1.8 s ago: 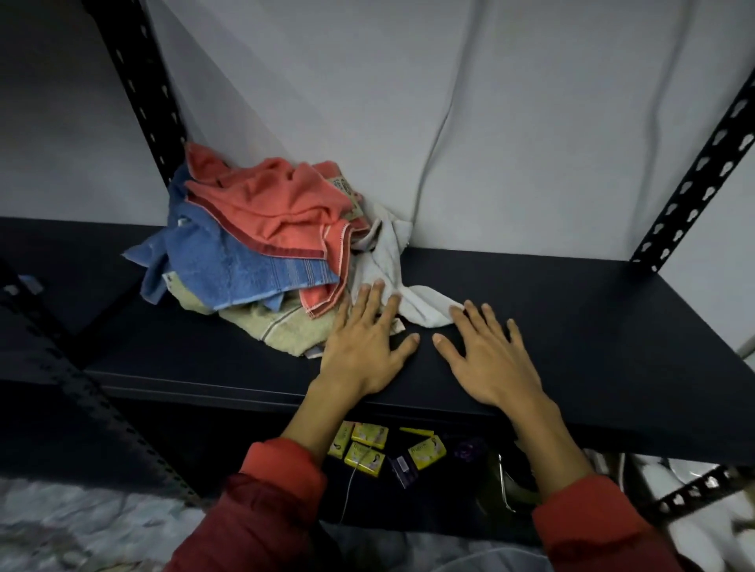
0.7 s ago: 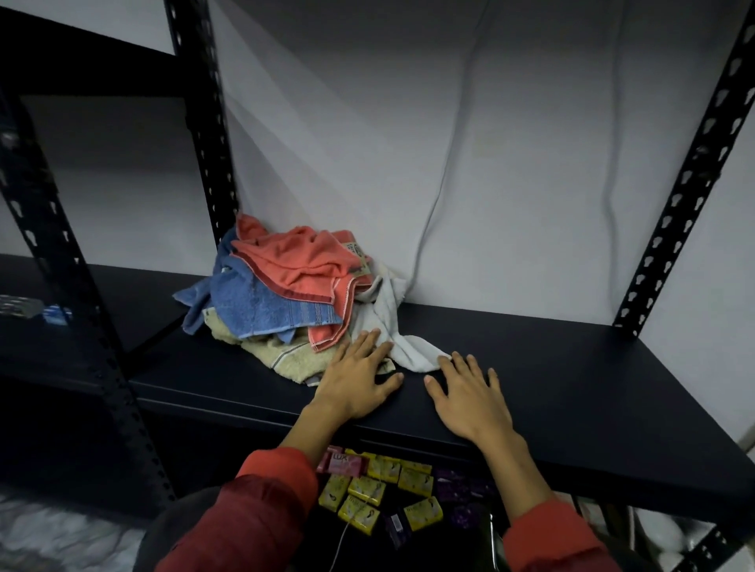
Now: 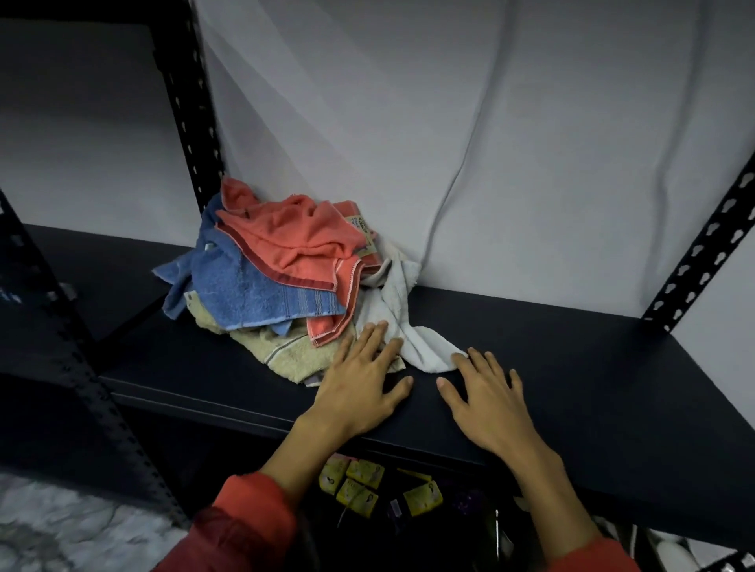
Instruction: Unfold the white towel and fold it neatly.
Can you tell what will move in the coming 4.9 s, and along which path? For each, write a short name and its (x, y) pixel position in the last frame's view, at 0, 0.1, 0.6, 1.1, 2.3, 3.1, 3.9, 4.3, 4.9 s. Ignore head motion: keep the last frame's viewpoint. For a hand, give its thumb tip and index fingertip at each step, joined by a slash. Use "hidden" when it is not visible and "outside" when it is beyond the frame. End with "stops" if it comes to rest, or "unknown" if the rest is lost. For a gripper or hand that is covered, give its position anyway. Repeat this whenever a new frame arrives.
white striped towel: (396, 316) (396, 316) (394, 315) (419, 334) (493, 366) (531, 380) (502, 357) (490, 345) (525, 345)
left hand: (410, 375)/(399, 330) (409, 375)/(399, 333) (371, 289)/(368, 264) (362, 281)/(360, 252) (371, 279)/(363, 260) (526, 346)/(513, 296) (415, 302)/(399, 307) (411, 273)/(407, 251) (479, 342)/(495, 311)
right hand: (441, 377)/(453, 352) (435, 361)/(444, 342) (406, 319)/(416, 330) (453, 339)/(463, 353) (498, 372)/(498, 357) (560, 357)/(580, 349) (621, 348)/(632, 363) (611, 393)/(625, 402) (633, 351)/(632, 357)

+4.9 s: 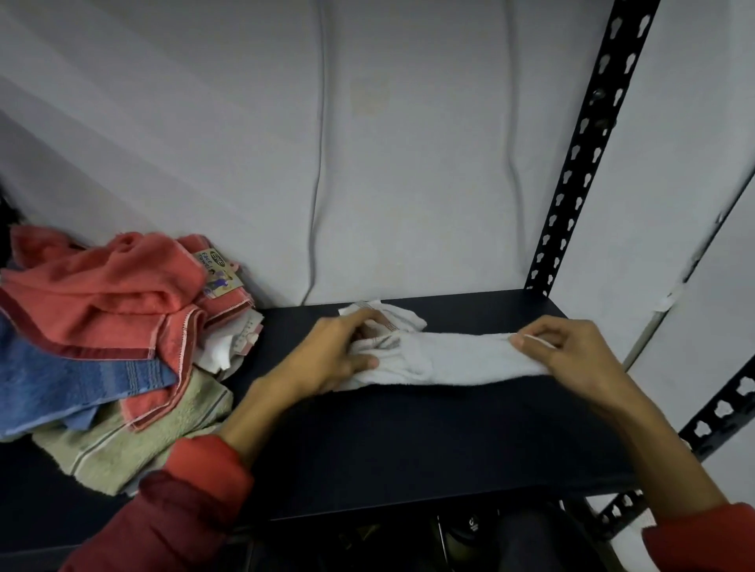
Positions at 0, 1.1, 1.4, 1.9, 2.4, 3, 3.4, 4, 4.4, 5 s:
white striped towel: (419, 354) (393, 392) (386, 398) (395, 393) (400, 387) (413, 315) (431, 307) (436, 333) stops
left hand: (374, 361)/(384, 325) (346, 283)/(333, 294) (379, 321)/(384, 318) (401, 295)/(401, 305) (405, 290)/(418, 288) (373, 267)/(367, 280) (348, 311)/(353, 299) (324, 285)/(321, 278) (327, 298)/(333, 285) (318, 256)/(328, 265)
right hand: (513, 337)/(513, 343) (489, 355)/(479, 332) (443, 323)/(444, 328) (427, 324)/(419, 310) (425, 289)/(428, 275) (471, 194)/(466, 190) (505, 175)/(502, 172) (507, 222)/(506, 224) (520, 214)/(520, 217) (530, 222)/(529, 225)

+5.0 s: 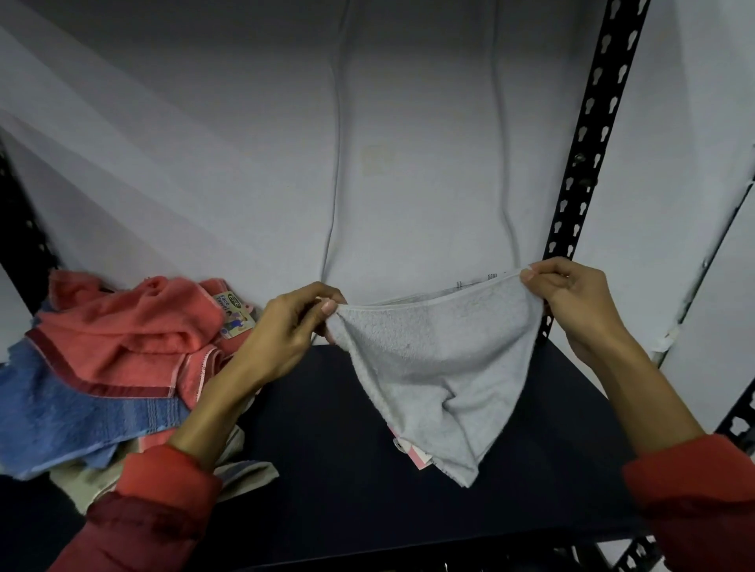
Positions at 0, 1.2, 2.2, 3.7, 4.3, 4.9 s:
white striped towel: (442, 372) (446, 382) (428, 413) (425, 421) stops
left hand: (333, 301)/(341, 310) (336, 334)/(346, 368) (388, 376)/(382, 385) (401, 368)/(402, 373) (392, 381)/(399, 379) (399, 379)/(402, 381)
right hand: (525, 270)/(524, 273) (525, 271)/(524, 271) (447, 344)/(449, 342) (440, 420)/(445, 407) (449, 422)/(456, 415) (443, 425)/(450, 419)

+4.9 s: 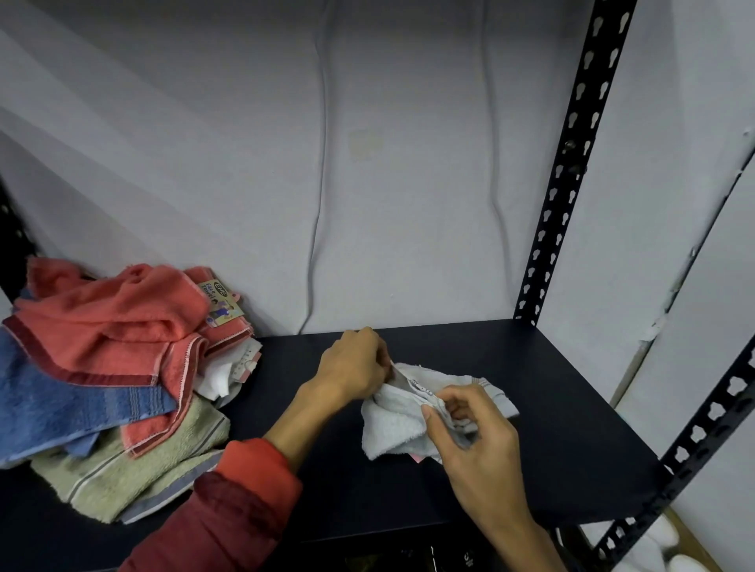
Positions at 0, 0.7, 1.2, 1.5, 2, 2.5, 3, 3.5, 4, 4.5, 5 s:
white striped towel: (415, 410) (425, 380) (464, 308) (442, 299) (420, 325) (422, 319) (403, 263) (386, 286) (372, 288) (377, 329) (387, 371)
left hand: (386, 367)/(388, 369) (372, 294)/(383, 287) (367, 196)/(386, 207) (391, 208)/(367, 217) (381, 221)/(349, 207) (451, 198)/(431, 194) (445, 111)/(437, 97) (357, 173)/(350, 176) (323, 181)/(316, 183) (320, 219)/(312, 226) (310, 315)/(299, 326)
right hand: (426, 412)/(433, 405) (472, 324)/(479, 311) (511, 162)/(520, 146) (499, 179)/(504, 164) (485, 195)/(489, 188) (459, 177)/(475, 162) (437, 359)/(428, 354) (470, 354)/(467, 360) (478, 345)/(475, 333) (465, 351)/(455, 336) (474, 378)/(473, 371)

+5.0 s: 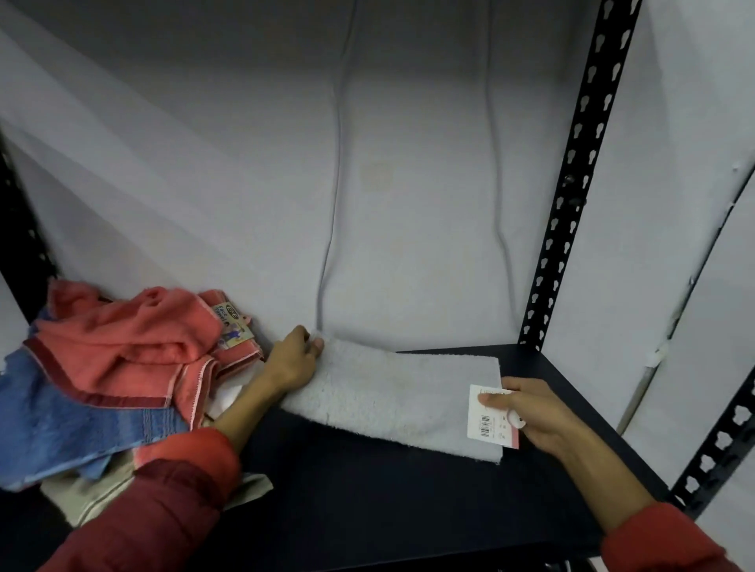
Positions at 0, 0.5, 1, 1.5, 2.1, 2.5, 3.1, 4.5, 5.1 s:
white striped towel: (395, 395) (404, 406) (399, 403) (390, 401) (397, 404) (389, 402) (391, 407) (436, 423) (424, 463)
left hand: (320, 339)/(308, 349) (358, 376)/(350, 357) (387, 388)/(366, 360) (457, 402)/(447, 371) (363, 375)/(336, 351) (462, 401)/(454, 371) (354, 393)/(336, 363) (383, 462)/(376, 458) outside/(380, 528)
right hand: (481, 404)/(481, 396) (471, 394)/(468, 373) (470, 401)/(467, 375) (475, 403)/(475, 376) (474, 404)/(471, 377) (476, 406)/(474, 377) (470, 404)/(463, 376) (460, 506)/(457, 481) (483, 567)/(472, 523)

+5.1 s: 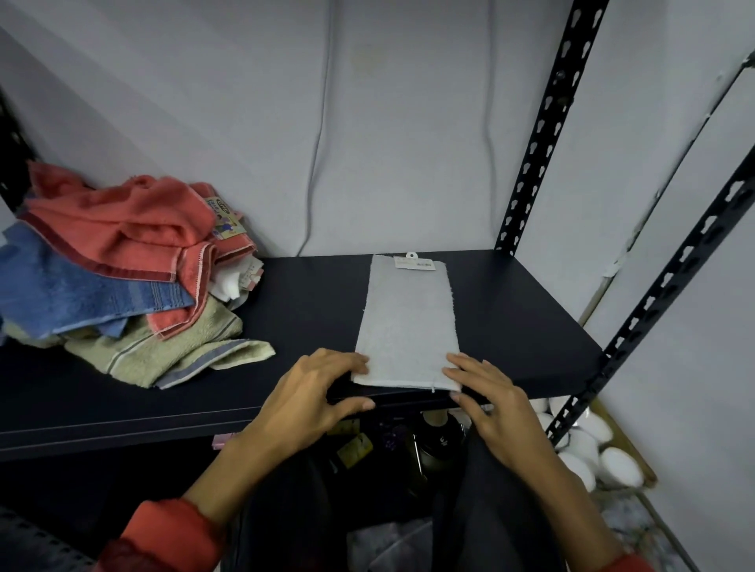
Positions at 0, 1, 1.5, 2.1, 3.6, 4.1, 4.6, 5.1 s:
white striped towel: (407, 324) (405, 305) (400, 305) (400, 306) (394, 308) (399, 310) (394, 310) (407, 282)
left hand: (376, 401)/(369, 370) (375, 261)/(375, 270) (364, 266)/(356, 283) (366, 267)/(359, 274) (387, 278)/(390, 268) (415, 316)/(387, 272) (442, 357)/(447, 316) (407, 269)/(412, 262)
right hand: (451, 398)/(444, 368) (447, 271)/(439, 271) (427, 273)/(421, 276) (427, 273)/(425, 277) (397, 282)/(393, 272) (415, 290)/(416, 270) (448, 293)/(436, 291) (436, 301)/(445, 269)

